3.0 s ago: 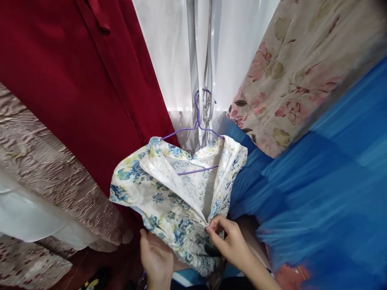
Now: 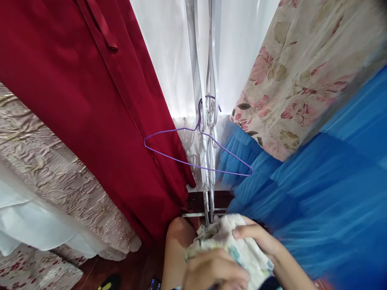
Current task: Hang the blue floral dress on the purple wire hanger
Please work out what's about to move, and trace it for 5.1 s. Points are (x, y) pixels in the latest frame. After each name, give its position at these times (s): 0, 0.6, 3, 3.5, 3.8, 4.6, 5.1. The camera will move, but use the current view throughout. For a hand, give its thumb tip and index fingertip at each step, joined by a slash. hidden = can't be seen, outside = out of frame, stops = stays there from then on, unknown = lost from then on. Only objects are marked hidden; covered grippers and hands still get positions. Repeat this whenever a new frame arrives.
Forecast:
blue floral dress: (229, 250) (247, 221) hidden hidden (206, 203) (213, 187) (215, 188)
purple wire hanger: (199, 143) (199, 143) hidden hidden hidden (220, 131) (220, 131)
right hand: (232, 237)/(227, 237) (262, 168)/(268, 172) unknown

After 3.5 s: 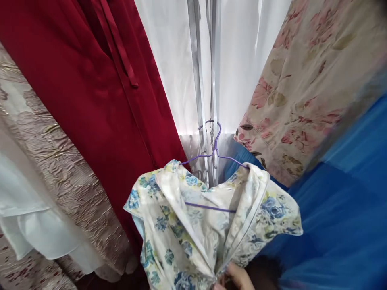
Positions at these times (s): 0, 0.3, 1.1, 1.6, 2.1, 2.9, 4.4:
blue floral dress: hidden (205, 227) (214, 210) (211, 213) (217, 220) (212, 213) (244, 277)

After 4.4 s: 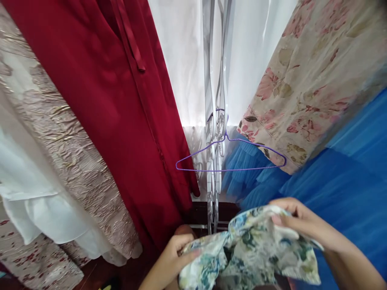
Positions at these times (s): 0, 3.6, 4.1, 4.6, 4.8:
blue floral dress: (251, 248) hidden (198, 214) (201, 209) (207, 205)
purple wire hanger: (229, 149) hidden hidden (211, 144) (211, 144)

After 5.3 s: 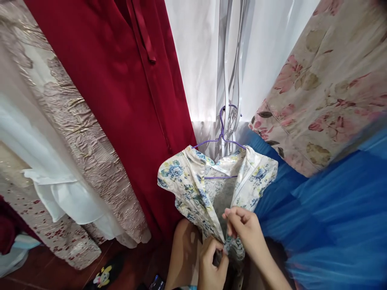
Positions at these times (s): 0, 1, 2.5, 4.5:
blue floral dress: (213, 197) (218, 195) (219, 198) (264, 264)
left hand: (222, 249)/(224, 255) (218, 245)/(221, 245) (219, 174)/(221, 165) (234, 262)/(229, 250)
right hand: (226, 211)/(226, 224) (222, 237)/(225, 249) (228, 170)/(225, 174) (275, 247)/(267, 248)

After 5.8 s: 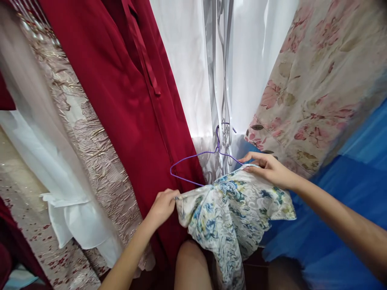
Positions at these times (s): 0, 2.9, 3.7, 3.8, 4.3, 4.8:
blue floral dress: (230, 213) (228, 214) (233, 207) stops
purple wire hanger: (215, 160) (233, 151) stops
left hand: (174, 199)/(178, 203) (204, 236)/(213, 228) (243, 248)/(244, 248) (242, 247)/(243, 247) (238, 246)/(238, 242) (242, 246)/(243, 250)
right hand: (243, 169)/(240, 166) (236, 226)/(238, 235) (243, 244)/(247, 257) (244, 244)/(248, 257) (241, 245)/(242, 257) (244, 244)/(245, 258)

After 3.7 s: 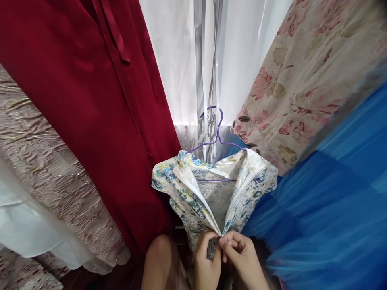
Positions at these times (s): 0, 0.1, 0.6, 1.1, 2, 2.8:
left hand: (219, 242)/(221, 241) (218, 240)/(220, 240) (215, 240)/(215, 235) (219, 240)/(220, 243) (216, 238)/(219, 239) (216, 224)/(217, 224)
right hand: (220, 239)/(223, 250) (221, 239)/(224, 250) (217, 241)/(218, 251) (221, 238)/(221, 252) (221, 192)/(223, 202) (227, 168)/(226, 174)

